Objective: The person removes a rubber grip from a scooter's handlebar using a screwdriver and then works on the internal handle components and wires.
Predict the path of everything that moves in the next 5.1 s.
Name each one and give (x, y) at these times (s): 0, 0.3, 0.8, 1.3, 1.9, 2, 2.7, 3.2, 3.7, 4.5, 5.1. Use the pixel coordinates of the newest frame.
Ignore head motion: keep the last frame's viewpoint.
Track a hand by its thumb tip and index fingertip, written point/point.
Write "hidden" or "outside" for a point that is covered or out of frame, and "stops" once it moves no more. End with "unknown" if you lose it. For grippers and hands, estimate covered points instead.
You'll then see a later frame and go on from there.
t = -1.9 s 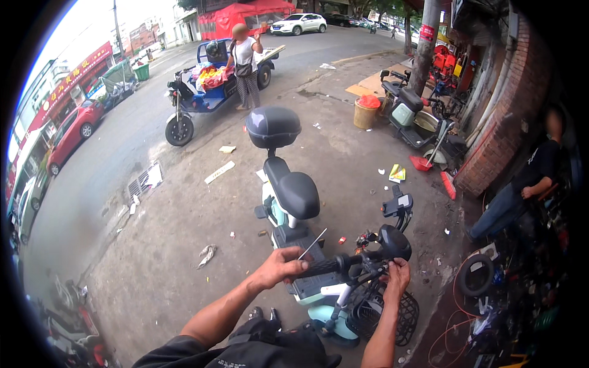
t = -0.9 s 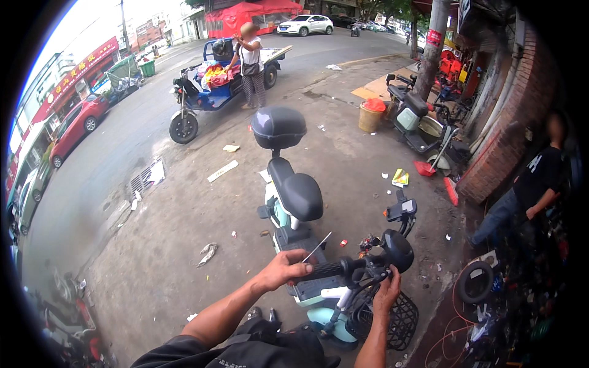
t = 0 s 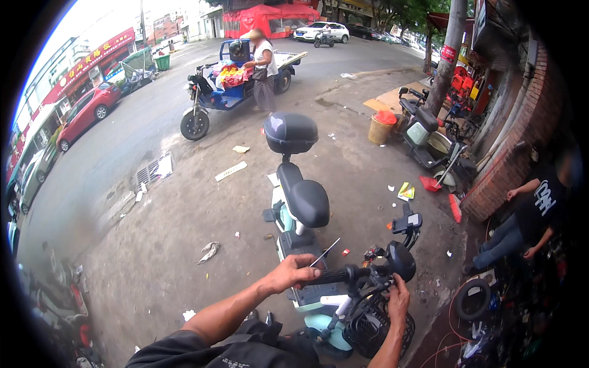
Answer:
black rubber throttle grip: (331, 276) (325, 274) (323, 273) (325, 272) (324, 273) (324, 273) (329, 273) (300, 272) (304, 273) (314, 273) (300, 265)
thin silver metal rod: (325, 252) (319, 251) (315, 251) (317, 249) (316, 250) (317, 251) (324, 253) (286, 250) (288, 266) (316, 254) (296, 246)
left hand: (319, 274)/(323, 271) (314, 271)/(315, 269) (309, 267)/(311, 267) (310, 268)/(312, 267) (311, 266)/(313, 268) (311, 267)/(314, 268) (318, 281)/(312, 266) (279, 283)/(287, 265) (280, 283)/(297, 270) (300, 286)/(301, 267) (284, 280)/(289, 258)
right hand: (389, 288)/(394, 275) (378, 279)/(385, 274) (378, 284)/(385, 277) (387, 287)/(387, 278) (424, 292)/(414, 293) (408, 294)/(393, 301) (358, 289)/(352, 289) (361, 285)/(356, 282) (380, 280)/(375, 280) (381, 274)/(378, 277) (378, 280)/(376, 279)

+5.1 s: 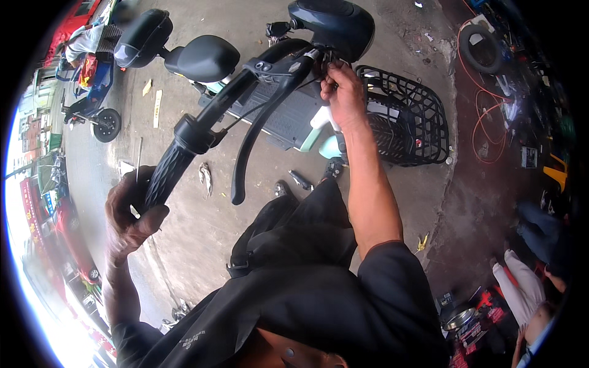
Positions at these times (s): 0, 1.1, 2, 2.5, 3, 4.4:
black rubber throttle grip: (172, 166) (183, 162) (168, 188) (168, 188) (168, 188) (185, 168)
thin silver metal rod: (139, 158) (166, 164) (243, 236) (281, 210) (229, 203) hidden
left hand: (164, 209)/(155, 173) (170, 210)/(162, 182) (221, 254)/(222, 241) (260, 230)/(268, 216) (228, 206)/(228, 199) (223, 147)/(240, 127)
right hand: (332, 65)/(328, 66) (226, 91)/(228, 114) (232, 249)/(234, 221) (280, 202)/(272, 202) (328, 196)/(326, 197) (292, 84)/(283, 82)

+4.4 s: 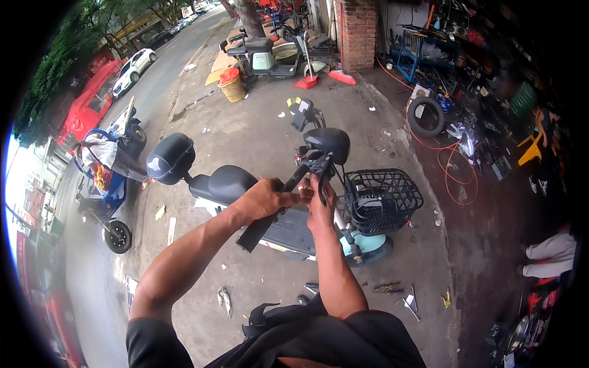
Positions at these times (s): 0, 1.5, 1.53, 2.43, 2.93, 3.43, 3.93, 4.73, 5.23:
black rubber throttle grip: (259, 226) (273, 262) (273, 263) (288, 264) (294, 258) (296, 261) (288, 258) (341, 251) (377, 242)
left hand: (286, 210)/(294, 199) (288, 240)/(287, 238) (290, 242)/(289, 239) (297, 275)/(299, 254) (309, 275)/(303, 264) (314, 286)/(315, 280) (308, 283)/(308, 271) (325, 259)/(324, 255) (318, 254)/(315, 248)
right hand: (317, 176)/(310, 178) (324, 181)/(319, 185) (326, 182)/(320, 186) (317, 247)/(312, 247) (320, 233)/(311, 241) (316, 225)/(311, 242) (308, 224)/(300, 237) (359, 340)/(357, 340) (370, 358)/(368, 360)

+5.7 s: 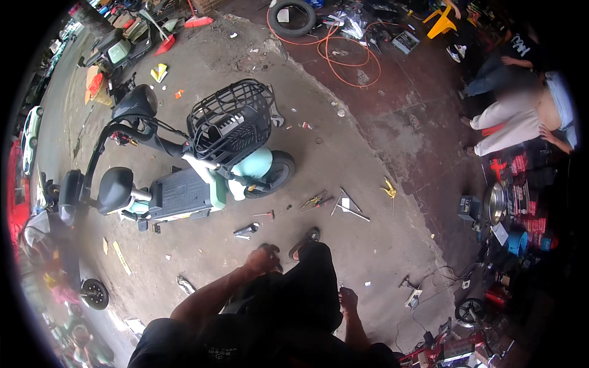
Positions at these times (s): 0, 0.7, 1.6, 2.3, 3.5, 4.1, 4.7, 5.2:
black-handled scissors: hidden hidden (374, 43) (374, 43) (374, 43) (374, 43) (374, 48) (388, 38)
left hand: (277, 260)/(278, 253) (542, 226)/(549, 220) (278, 176)/(271, 171) (278, 123)/(279, 125) (334, 39)/(330, 37) (355, 38)/(347, 34) stops
right hand: (341, 288)/(341, 292) (412, 256)/(411, 258) (410, 219)/(412, 222) (399, 141)/(397, 144) (398, 60)/(400, 64) (380, 59)/(384, 55) (379, 63)/(382, 63) (398, 57)/(399, 59)

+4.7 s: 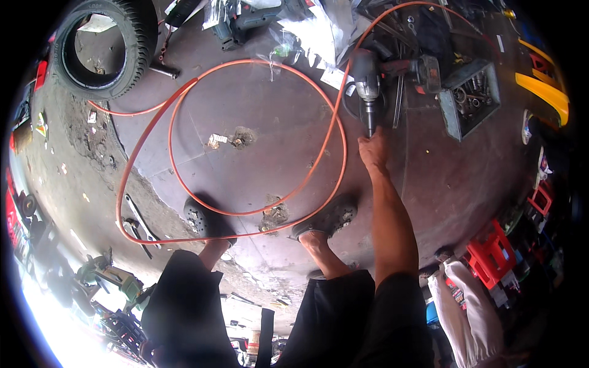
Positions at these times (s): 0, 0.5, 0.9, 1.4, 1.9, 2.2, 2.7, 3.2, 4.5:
black-handled scissors: (360, 115) (363, 267) hidden outside outside outside outside outside outside
left hand: (188, 342)/(172, 330) (187, 352)/(173, 342) outside outside outside outside outside outside outside
right hand: (361, 137)/(371, 133) (368, 259)/(375, 252) outside outside outside outside (136, 351)/(136, 345) (134, 348)/(133, 346) outside

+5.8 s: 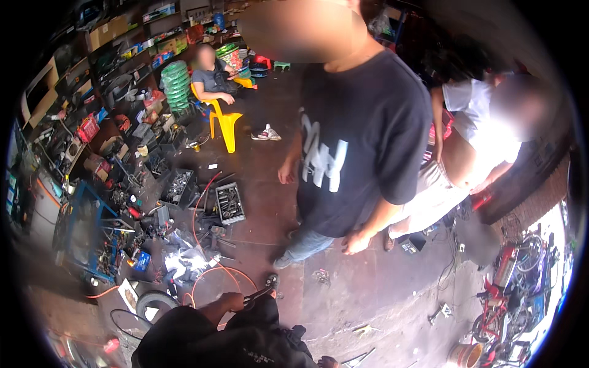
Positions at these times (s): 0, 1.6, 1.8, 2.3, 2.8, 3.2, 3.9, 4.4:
black-handled scissors: (253, 295) (275, 265) (270, 239) (286, 151) (288, 136) (284, 93) (286, 73) (289, 62)
left hand: (240, 308)/(237, 308) (275, 278)/(271, 279) (267, 253)/(264, 254) (286, 157)/(282, 159) (287, 139)/(283, 141) (285, 95)/(282, 96) (287, 74)/(286, 73) (288, 62)/(286, 63)
right hand: (325, 351)/(325, 351) (374, 233)/(372, 234) (368, 222)/(367, 223) (364, 196)/(363, 197) (365, 119)/(360, 122) (340, 121)/(339, 120) (343, 73)/(341, 74) (320, 77)/(320, 77)

